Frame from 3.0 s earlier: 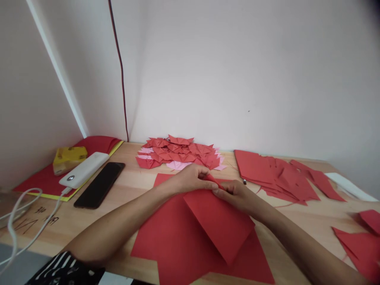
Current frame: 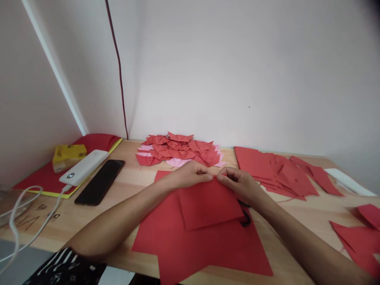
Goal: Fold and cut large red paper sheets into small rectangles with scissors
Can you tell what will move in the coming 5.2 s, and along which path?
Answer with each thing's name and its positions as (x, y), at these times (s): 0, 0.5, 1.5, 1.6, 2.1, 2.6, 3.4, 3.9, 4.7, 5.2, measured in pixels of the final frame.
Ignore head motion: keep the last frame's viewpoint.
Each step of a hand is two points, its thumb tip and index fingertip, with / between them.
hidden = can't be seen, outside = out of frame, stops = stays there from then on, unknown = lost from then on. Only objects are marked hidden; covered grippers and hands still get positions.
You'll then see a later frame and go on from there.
folded red paper piece: (209, 203) (211, 205) (227, 182) (226, 180) (227, 185) (228, 206) (213, 185) (214, 184) (203, 207) (218, 183)
left hand: (213, 178)/(204, 184) (216, 177)/(208, 185) (209, 168)/(202, 173) (209, 166)/(201, 172) (208, 168)/(201, 175) (214, 181)/(207, 185) (197, 165)/(191, 169) (196, 165)/(194, 169) (214, 180)/(213, 188) (201, 167)/(199, 174)
right hand: (217, 175)/(222, 184) (216, 175)/(223, 186) (239, 158)/(241, 169) (239, 158)/(240, 169) (241, 157)/(238, 161) (217, 177)/(221, 188) (230, 166)/(243, 177) (230, 165)/(242, 176) (219, 176)/(232, 187) (235, 162)/(248, 174)

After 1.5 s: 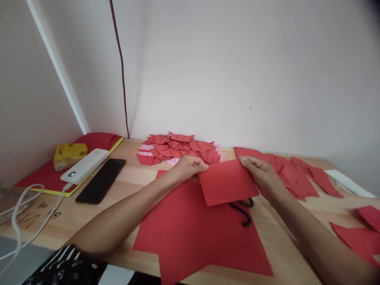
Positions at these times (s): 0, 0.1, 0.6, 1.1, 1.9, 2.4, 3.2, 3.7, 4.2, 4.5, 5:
folded red paper piece: (228, 182) (227, 181) (228, 185) (229, 205) (214, 185) (215, 184) (204, 207) (219, 183) (220, 182) stops
left hand: (211, 168)/(203, 173) (210, 166)/(202, 172) (209, 168)/(202, 175) (215, 181)/(208, 185) (198, 165)/(192, 169) (197, 165)/(195, 169) (215, 180)/(214, 188) (202, 167)/(200, 174) (201, 164)/(194, 170) stops
right hand: (240, 158)/(242, 169) (240, 158)/(241, 169) (242, 157)/(239, 161) (218, 177)/(221, 188) (231, 167)/(243, 177) (231, 166)/(243, 177) (220, 176)/(232, 187) (236, 162)/(249, 174) (237, 162)/(251, 174) stops

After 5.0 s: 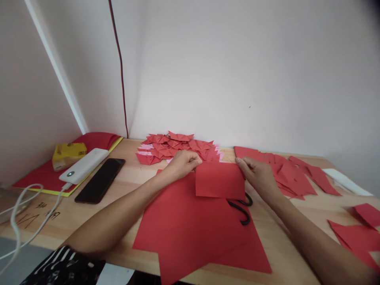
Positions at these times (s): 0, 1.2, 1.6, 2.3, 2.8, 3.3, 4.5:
folded red paper piece: (220, 180) (212, 180) (210, 184) (215, 191) (221, 180) (209, 198) (209, 197)
left hand: (200, 162)/(196, 169) (197, 158)/(193, 164) (197, 160)/(194, 166) (210, 172)/(204, 180) (201, 161)/(197, 169) (213, 175)/(214, 181) (211, 176)/(207, 183)
right hand: (238, 160)/(251, 172) (231, 163)/(239, 175) (228, 166)/(239, 179) (229, 166)/(237, 178) (238, 159)/(250, 172) (222, 172)/(231, 185) (221, 174)/(232, 185)

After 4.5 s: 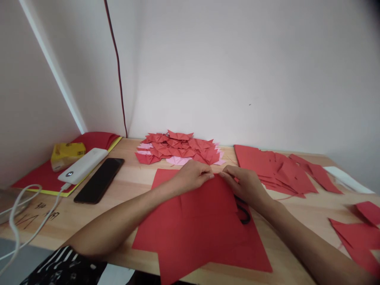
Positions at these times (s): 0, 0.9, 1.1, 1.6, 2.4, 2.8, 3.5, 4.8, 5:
folded red paper piece: (209, 196) (226, 179) (227, 178) (226, 169) (208, 161) (208, 159) (209, 160) (203, 158) (200, 154)
left hand: (211, 175)/(207, 182) (203, 167)/(202, 174) (202, 165)/(201, 172) (208, 153)/(207, 164) (198, 165)/(191, 157) (200, 165)/(190, 149) (198, 161)/(186, 145) (201, 165)/(202, 174) (196, 162)/(198, 169)
right hand: (221, 173)/(231, 184) (241, 158)/(251, 170) (243, 157)/(253, 169) unknown

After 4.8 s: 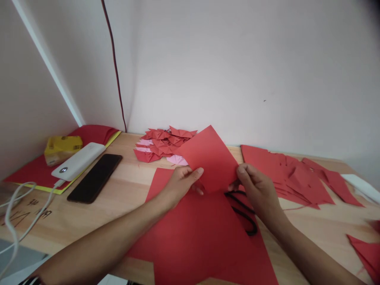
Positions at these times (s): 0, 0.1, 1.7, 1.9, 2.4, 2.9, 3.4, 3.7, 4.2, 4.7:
folded red paper piece: (208, 160) (205, 155) (197, 154) (195, 152) (203, 157) (205, 160) (204, 158) (203, 157) (201, 156) (205, 159)
black-handled scissors: (236, 204) (236, 204) hidden (249, 211) (246, 209) (254, 198) (254, 194) (254, 194) (250, 196) (250, 198)
left hand: (205, 169)/(205, 178) (200, 165)/(201, 173) (189, 160)/(195, 157) (188, 158)/(194, 156) (195, 163)/(194, 168) (199, 166)/(199, 174) (197, 165)/(194, 175) (196, 164)/(193, 174) (195, 163)/(193, 173) (196, 164)/(189, 177)

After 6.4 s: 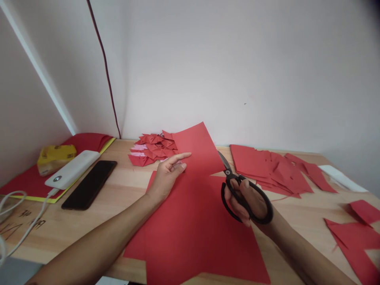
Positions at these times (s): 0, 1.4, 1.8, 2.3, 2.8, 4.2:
folded red paper piece: (198, 153) (202, 157) (203, 159) (202, 159) (205, 160) (207, 164)
left hand: (187, 165)/(189, 154) (192, 173)/(195, 157) (192, 173)/(195, 156) (190, 172)/(195, 157) (193, 175)/(197, 158) (194, 177)/(199, 161)
right hand: (237, 178)/(225, 198) (245, 180)/(228, 200) (247, 181)/(225, 200) (250, 182)/(225, 202) (238, 185)/(223, 197) (254, 181)/(223, 198)

